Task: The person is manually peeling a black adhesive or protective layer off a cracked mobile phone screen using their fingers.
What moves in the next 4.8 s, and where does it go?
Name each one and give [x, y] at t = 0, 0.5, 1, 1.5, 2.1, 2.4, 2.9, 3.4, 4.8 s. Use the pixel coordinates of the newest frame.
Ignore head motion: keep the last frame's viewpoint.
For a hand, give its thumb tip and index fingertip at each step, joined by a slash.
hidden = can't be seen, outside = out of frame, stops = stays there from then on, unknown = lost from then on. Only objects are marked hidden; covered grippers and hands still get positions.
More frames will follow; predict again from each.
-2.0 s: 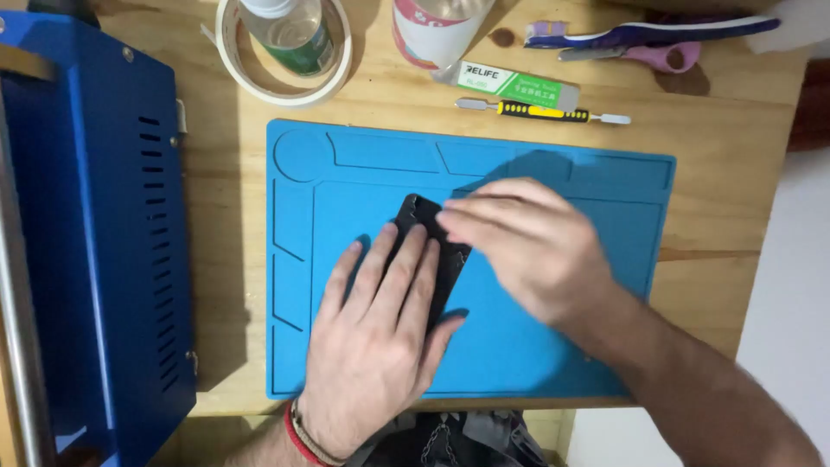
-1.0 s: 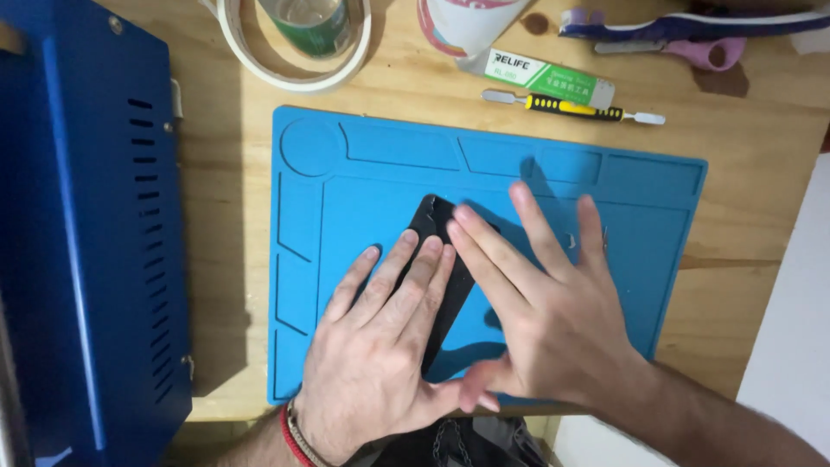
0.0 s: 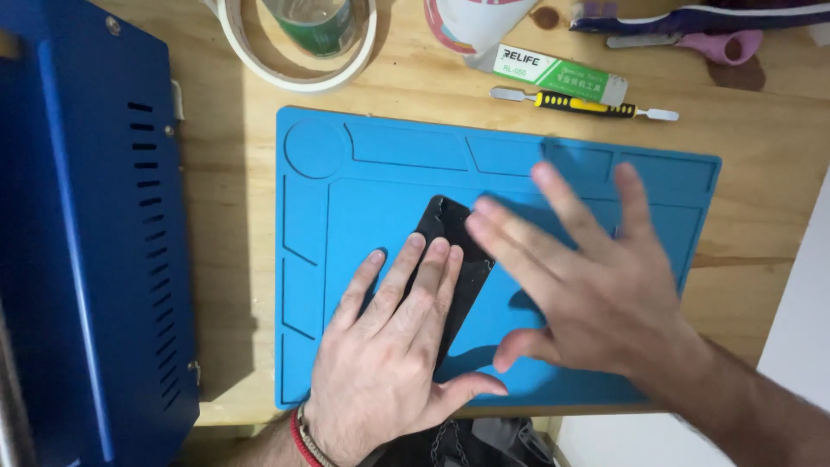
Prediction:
black cracked phone screen: [432, 285] [438, 289] [444, 288] [444, 285] [458, 282] [480, 286] [470, 312] [487, 304] [541, 331]
left hand: [510, 393]/[455, 252] [515, 392]/[457, 252] [518, 388]/[462, 252] [516, 384]/[459, 251] [508, 343]/[466, 247] [510, 325]/[503, 264] [492, 359]/[515, 325] [536, 349]/[541, 326] [494, 236]/[518, 261]
right hand: [495, 376]/[474, 218] [491, 343]/[510, 229] [568, 159]/[555, 177] [571, 152]/[533, 160] [547, 209]/[545, 227] [595, 205]/[572, 224] [597, 212]/[596, 206] [537, 300]/[523, 301] [550, 290]/[557, 301]

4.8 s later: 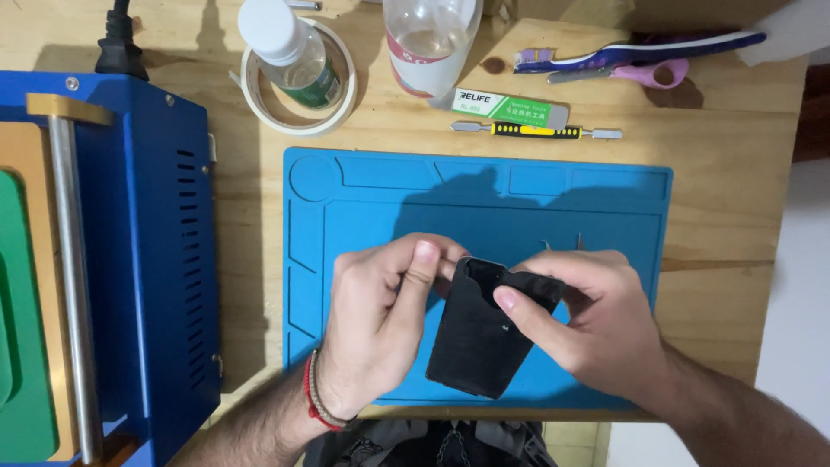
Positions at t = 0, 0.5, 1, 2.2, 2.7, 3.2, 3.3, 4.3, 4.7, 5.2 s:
black cracked phone screen: [489, 324] [488, 332] [490, 334] [515, 345] [505, 318] [501, 324] [501, 324] [508, 327] [503, 330] [502, 326]
left hand: [430, 241]/[465, 265] [458, 257]/[469, 266] [472, 259]/[474, 269] [471, 276]/[470, 266] [413, 243]/[419, 241] [487, 261]/[476, 237] [484, 256]/[477, 255] [471, 263]/[476, 261] [442, 285]/[475, 263] [435, 290]/[480, 261]
right hand: [503, 292]/[513, 303] [494, 297]/[509, 308] [498, 297]/[506, 303] [509, 312]/[529, 323] [523, 288]/[535, 299] [526, 296]/[534, 294] [526, 296]/[532, 296] [518, 300]/[525, 301] [515, 304]/[519, 308] [511, 296]/[517, 305]

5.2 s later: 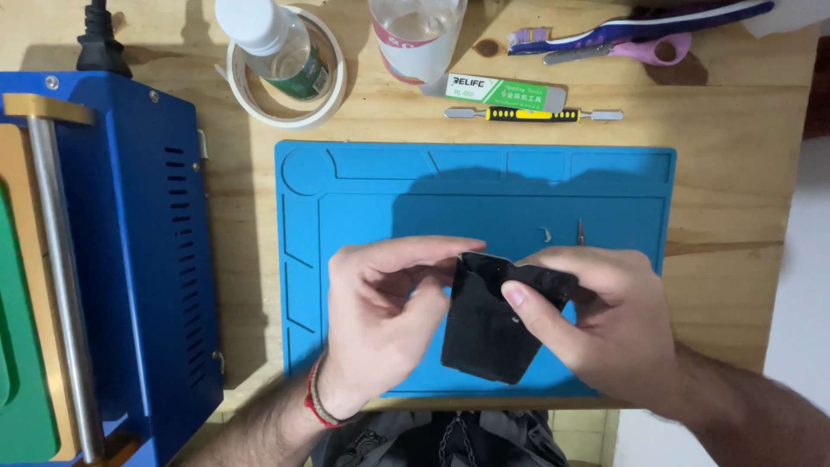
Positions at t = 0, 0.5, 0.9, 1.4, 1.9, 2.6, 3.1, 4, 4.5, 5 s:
black cracked phone screen: [502, 318] [545, 324] [555, 333] [544, 320] [545, 312] [550, 331] [486, 308] [538, 291] [475, 273] [473, 288]
left hand: [433, 283]/[478, 252] [455, 264]/[476, 252] [459, 259]/[463, 255] [417, 244]/[439, 263] [412, 263]/[457, 238] [470, 256]/[456, 267] [510, 311]/[516, 207] [535, 290]/[530, 210] [491, 277]/[496, 186] [466, 261]/[484, 145]
right hand: [511, 286]/[518, 296] [528, 263]/[549, 291] [522, 272]/[524, 288] [518, 256]/[531, 276] [530, 252]/[536, 271] [522, 270]/[526, 286] [529, 259]/[513, 240] [553, 282]/[564, 273] [490, 245]/[503, 243] [535, 211]/[546, 213]

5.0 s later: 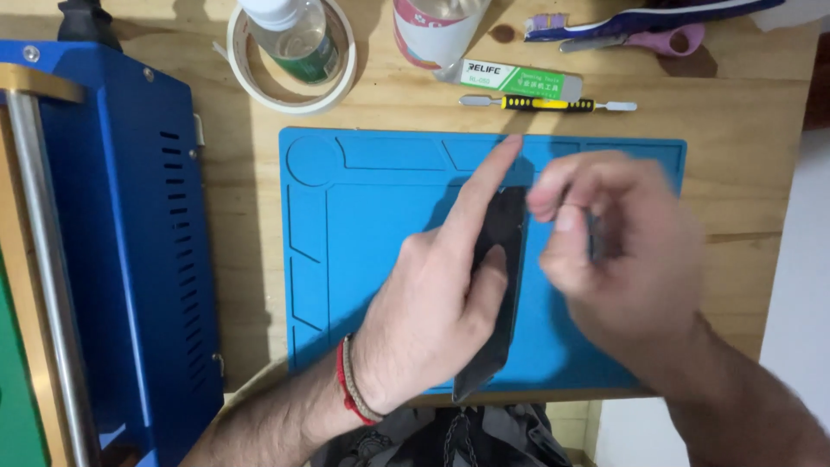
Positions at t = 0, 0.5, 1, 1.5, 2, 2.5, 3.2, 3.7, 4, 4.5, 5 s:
black cracked phone screen: [498, 285] [496, 260] [534, 276] [505, 249] [504, 261] [510, 261] [503, 266] [506, 270] [501, 292] [508, 278] [499, 271]
left hand: [489, 258]/[510, 137] [514, 263]/[508, 160] [530, 290]/[510, 198] [509, 272]/[495, 161] [512, 280]/[503, 169] [513, 283]/[505, 173] [512, 276]/[501, 170] [507, 280]/[512, 182] [513, 268]/[510, 173] [518, 261]/[506, 163] [509, 275]/[506, 175]
right hand: [563, 206]/[574, 208] [506, 214]/[513, 222] [540, 294]/[549, 283] [560, 270]/[553, 260] [535, 228]/[508, 257] [555, 260]/[545, 249] [521, 242]/[517, 243] [561, 222]/[533, 253] [544, 211]/[538, 239] [528, 204]/[512, 223] [539, 239]/[530, 252]

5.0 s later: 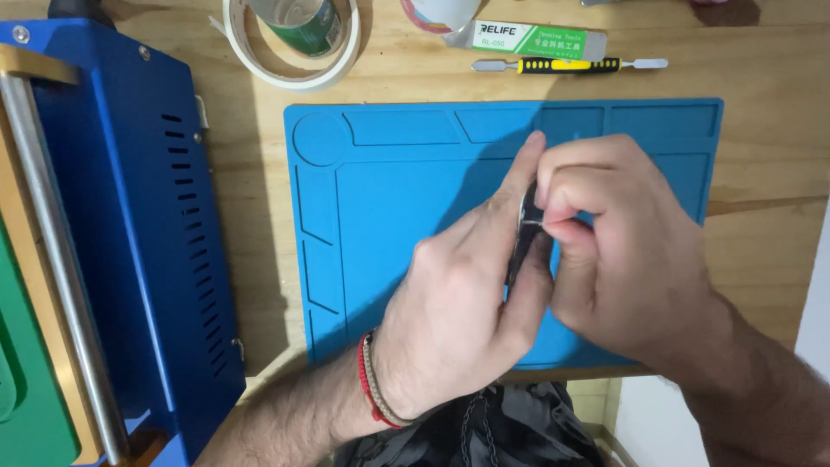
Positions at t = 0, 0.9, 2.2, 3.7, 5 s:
black cracked phone screen: [523, 246] [533, 266] [537, 285] [554, 258] [542, 249]
left hand: [533, 250]/[528, 142] [539, 242]/[561, 158] [570, 244]/[584, 185] [572, 216]/[566, 120] [520, 226]/[584, 142]
right hand: [567, 210]/[555, 225] [547, 182]/[539, 195] [579, 168]/[544, 191] [608, 152]/[588, 175] [580, 168]/[551, 183]

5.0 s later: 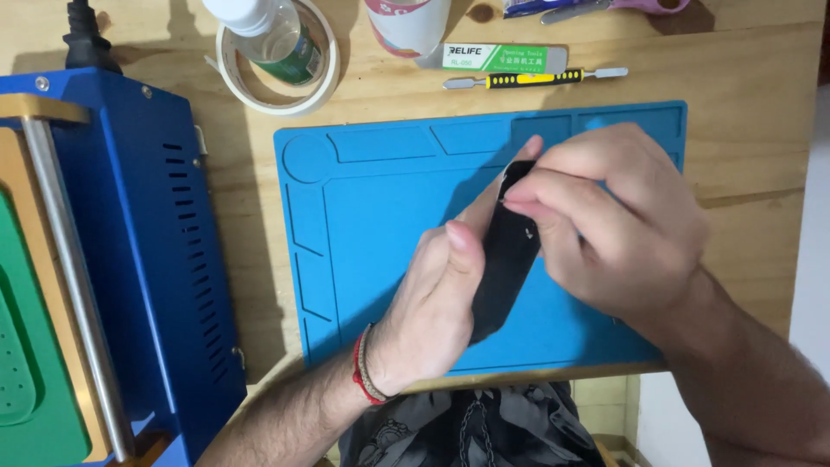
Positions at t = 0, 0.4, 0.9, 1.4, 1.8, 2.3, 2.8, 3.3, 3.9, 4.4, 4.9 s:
black cracked phone screen: [503, 253] [495, 271] [502, 263] [508, 249] [508, 267] [514, 269] [519, 275] [503, 265] [504, 275] [509, 275] [502, 271]
left hand: [461, 231]/[541, 153] [478, 195]/[509, 227] [468, 190]/[420, 232] [470, 183]/[490, 187] [476, 194]/[457, 244] [470, 198]/[444, 241] [469, 215]/[464, 246] [461, 177]/[529, 170] [496, 198]/[545, 239] [500, 191]/[554, 215] [486, 189]/[546, 176]
right hand: [535, 177]/[513, 192] [506, 185]/[502, 199] [525, 174]/[506, 196] [496, 178]/[484, 200] [509, 183]/[509, 206] [534, 182]/[516, 202] [522, 196]/[507, 212] [532, 190]/[503, 177] [536, 195]/[523, 224] [553, 176]/[547, 209] [553, 183]/[544, 230]

